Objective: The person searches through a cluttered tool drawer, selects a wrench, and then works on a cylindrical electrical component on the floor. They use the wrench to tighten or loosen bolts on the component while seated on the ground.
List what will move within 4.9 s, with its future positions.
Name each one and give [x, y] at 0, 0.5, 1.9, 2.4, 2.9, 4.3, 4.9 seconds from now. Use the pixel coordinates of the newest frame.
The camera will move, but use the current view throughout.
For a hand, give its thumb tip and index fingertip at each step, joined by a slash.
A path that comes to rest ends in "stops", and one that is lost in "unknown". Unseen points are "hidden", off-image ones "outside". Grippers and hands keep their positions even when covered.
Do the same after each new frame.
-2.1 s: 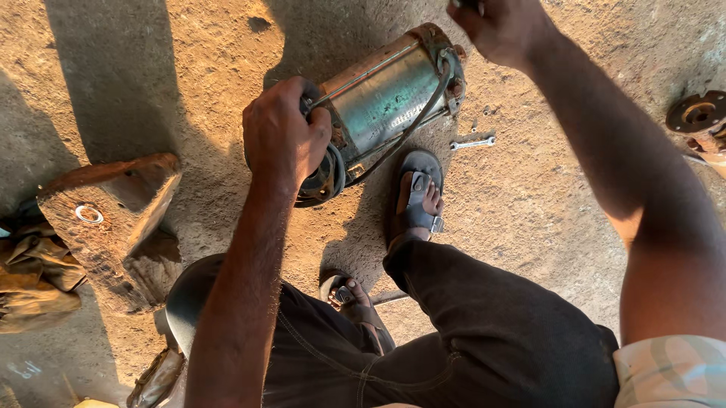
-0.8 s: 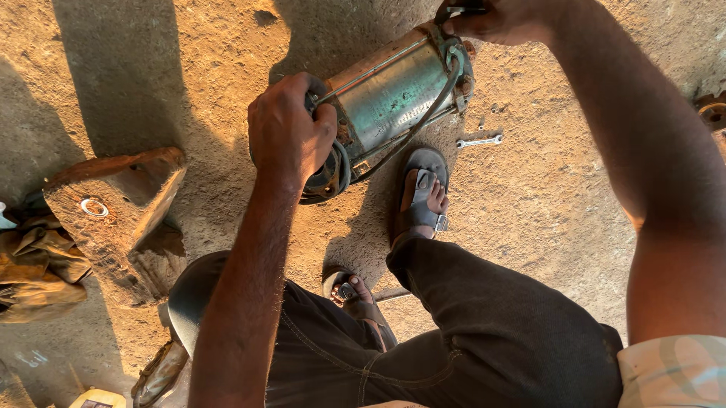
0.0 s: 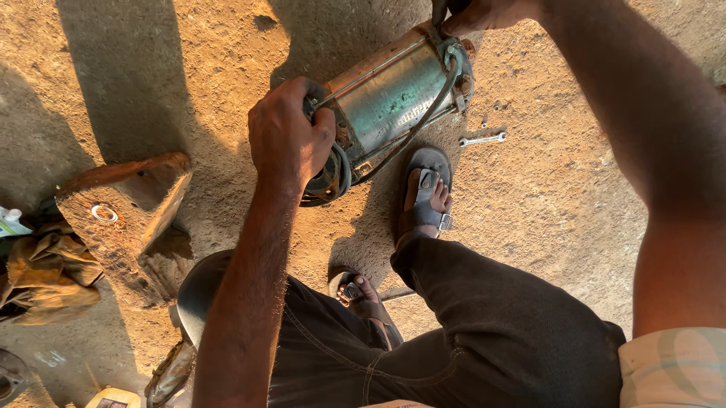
metal wrenches held as a bunch: [442, 11] [442, 11] outside outside outside outside outside
left hand: [316, 112]/[314, 100] [316, 112]/[314, 101] [324, 80]/[312, 80] [323, 82]/[308, 69] [318, 80]/[307, 71] [313, 100]/[309, 88] [308, 103]/[305, 91]
right hand: [443, 33]/[448, 26] [445, 33]/[460, 27] [423, 16]/outside [413, 18]/[418, 1] [413, 14]/[420, 3] outside outside

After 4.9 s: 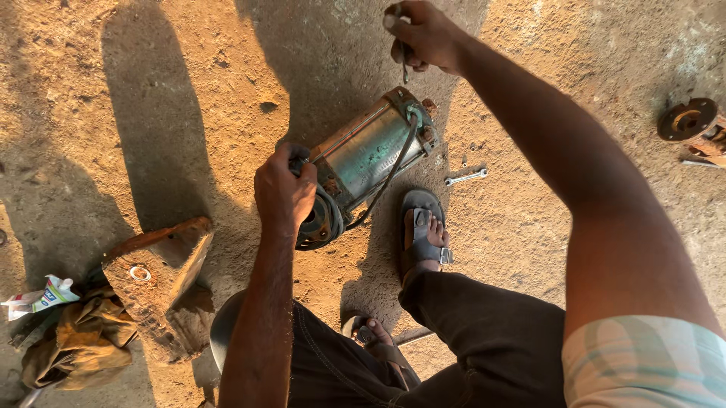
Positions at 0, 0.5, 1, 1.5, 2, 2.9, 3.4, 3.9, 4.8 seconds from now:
metal wrenches held as a bunch: [402, 45] [392, 57] [412, 94] [397, 82] [392, 78] [390, 79] [386, 76] [384, 78] [388, 89]
left hand: [306, 166]/[303, 156] [306, 165]/[302, 154] [306, 166]/[302, 155] [307, 167]/[303, 156] [306, 167]/[303, 156] [307, 158]/[301, 152] [306, 155]/[301, 146] [304, 155]/[301, 148] [304, 152]/[297, 142]
right hand: [388, 19]/[385, 27] [376, 36]/[372, 33] [407, 98]/[389, 99] [396, 92]/[405, 93] [398, 93]/[401, 89] [387, 102]/[393, 87] [397, 91]/[397, 83] [393, 87]/[392, 78] [384, 89]/[393, 81]

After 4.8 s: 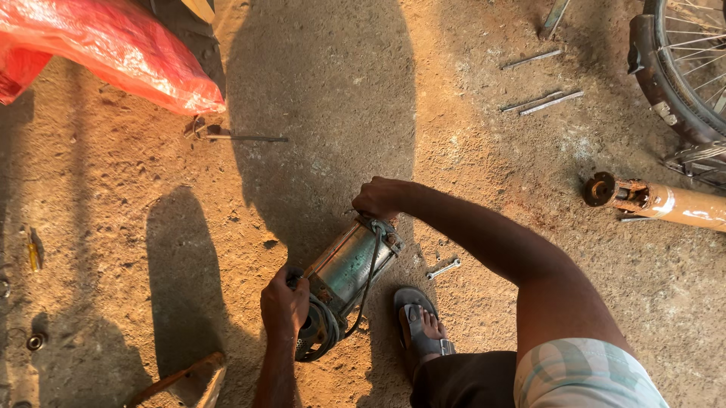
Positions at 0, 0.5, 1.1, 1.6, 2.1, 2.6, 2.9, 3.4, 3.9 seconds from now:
metal wrenches held as a bunch: [363, 216] [361, 211] [357, 207] [357, 203] [358, 206] stops
left hand: [303, 278]/[297, 271] [301, 270]/[296, 266] [298, 264]/[294, 267] [300, 261]/[295, 261] [293, 284]/[293, 276] stops

